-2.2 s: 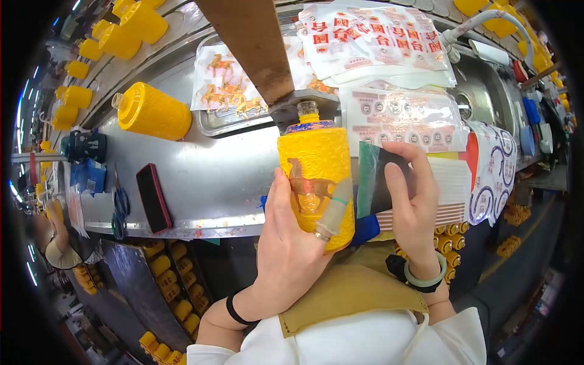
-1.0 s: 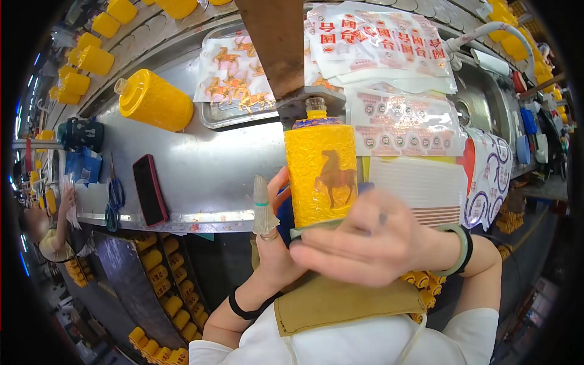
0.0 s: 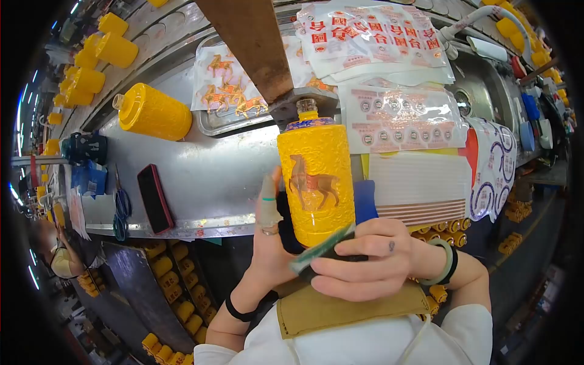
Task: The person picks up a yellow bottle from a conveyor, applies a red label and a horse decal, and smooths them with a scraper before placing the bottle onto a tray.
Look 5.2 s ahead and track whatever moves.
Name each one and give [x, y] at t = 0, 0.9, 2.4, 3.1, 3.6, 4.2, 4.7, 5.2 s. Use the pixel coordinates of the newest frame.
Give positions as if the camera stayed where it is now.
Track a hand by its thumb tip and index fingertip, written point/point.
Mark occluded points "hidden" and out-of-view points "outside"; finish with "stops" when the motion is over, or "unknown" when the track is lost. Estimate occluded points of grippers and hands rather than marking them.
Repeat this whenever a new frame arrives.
green and black scraper: [325, 253] [364, 160] [326, 139] [359, 156] [340, 137] [437, 191] [479, 119] [468, 140]
left hand: [334, 238]/[285, 172] [337, 228]/[308, 182] [331, 233]/[275, 179] [323, 233]/[279, 176] [331, 237]/[269, 180] [343, 235]/[293, 176] [334, 229]/[285, 176] [338, 231]/[287, 172]
right hand: [340, 258]/[329, 260] [333, 173]/[346, 140] [359, 157]/[344, 141] [361, 166]/[358, 149] [335, 187]/[327, 177] [418, 188]/[422, 177] [472, 115]/[470, 112] [445, 68]/[450, 70]

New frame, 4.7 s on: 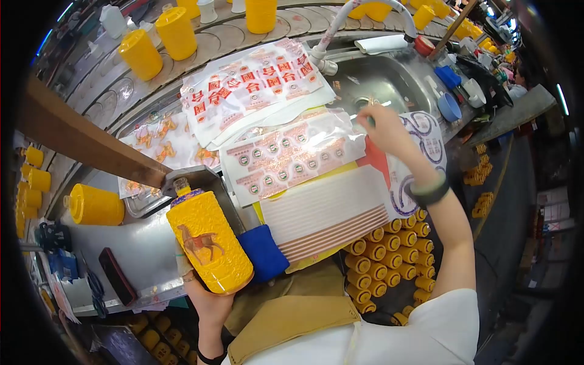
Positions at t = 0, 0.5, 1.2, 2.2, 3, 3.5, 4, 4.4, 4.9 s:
green and black scraper: [370, 121] [351, 152] [297, 228] [251, 266] [255, 259] stops
left hand: [243, 274]/[187, 241] [244, 275]/[189, 237] [241, 277]/[198, 241] [218, 273]/[179, 235] [215, 279]/[181, 237] unknown
right hand: [361, 122]/[360, 118] [336, 83]/[343, 82] [277, 224]/[278, 220] [225, 263]/[232, 255] [228, 266]/[236, 254] stops

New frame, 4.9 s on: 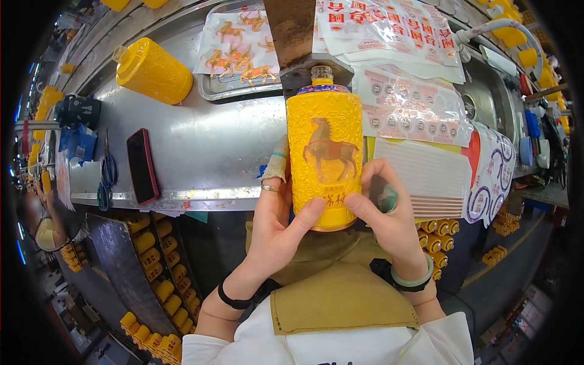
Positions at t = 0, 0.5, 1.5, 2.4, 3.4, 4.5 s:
green and black scraper: [387, 197] [386, 198] [368, 181] [362, 218] [370, 188] [382, 168]
left hand: [321, 203]/[296, 147] [322, 204]/[297, 149] [344, 233]/[278, 159] [326, 213]/[319, 189] unknown
right hand: [344, 199]/[359, 184] [345, 201]/[359, 183] [377, 212]/[365, 204] [368, 206]/[369, 194] [341, 199]/[361, 175] [388, 162]/[383, 128]

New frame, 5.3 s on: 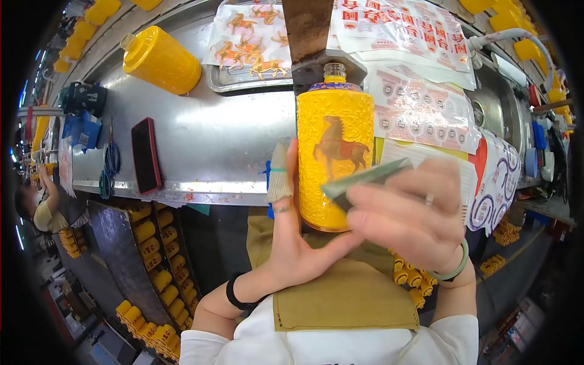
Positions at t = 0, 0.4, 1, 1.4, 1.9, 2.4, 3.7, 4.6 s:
yellow bottle with horse decal: [335, 153] [334, 154] [334, 154] [335, 155] [334, 154] [334, 155] [337, 154] [472, 268]
green and black scraper: [363, 185] [371, 199] [367, 219] [365, 225] [391, 208] [414, 138] [380, 215] [525, 255]
left hand: [351, 224]/[290, 148] [345, 236]/[305, 175] [327, 220]/[319, 187] [326, 217]/[303, 179] [324, 217]/[294, 175] [324, 217]/[285, 168] [315, 216]/[281, 129] [427, 299]/[439, 209]
right hand: [373, 213]/[358, 207] [382, 217]/[375, 206] [375, 211]/[381, 194] [367, 217]/[373, 201] [395, 200]/[401, 187] [410, 140]/[410, 113] [343, 232]/[380, 192] [517, 270]/[521, 240]

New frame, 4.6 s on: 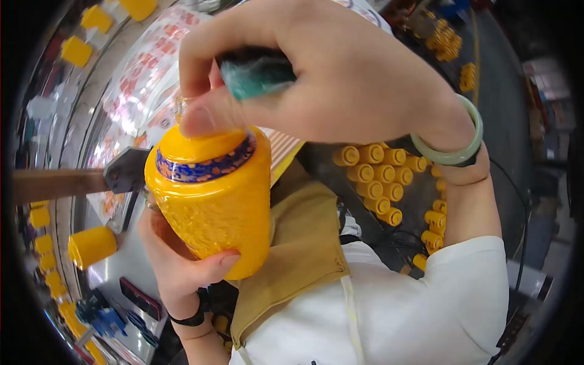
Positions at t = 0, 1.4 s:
yellow bottle with horse decal: [212, 193] [407, 202]
left hand: [235, 253]/[187, 176] [318, 206]/[298, 167]
right hand: [220, 125]/[211, 91] [409, 202]/[408, 206]

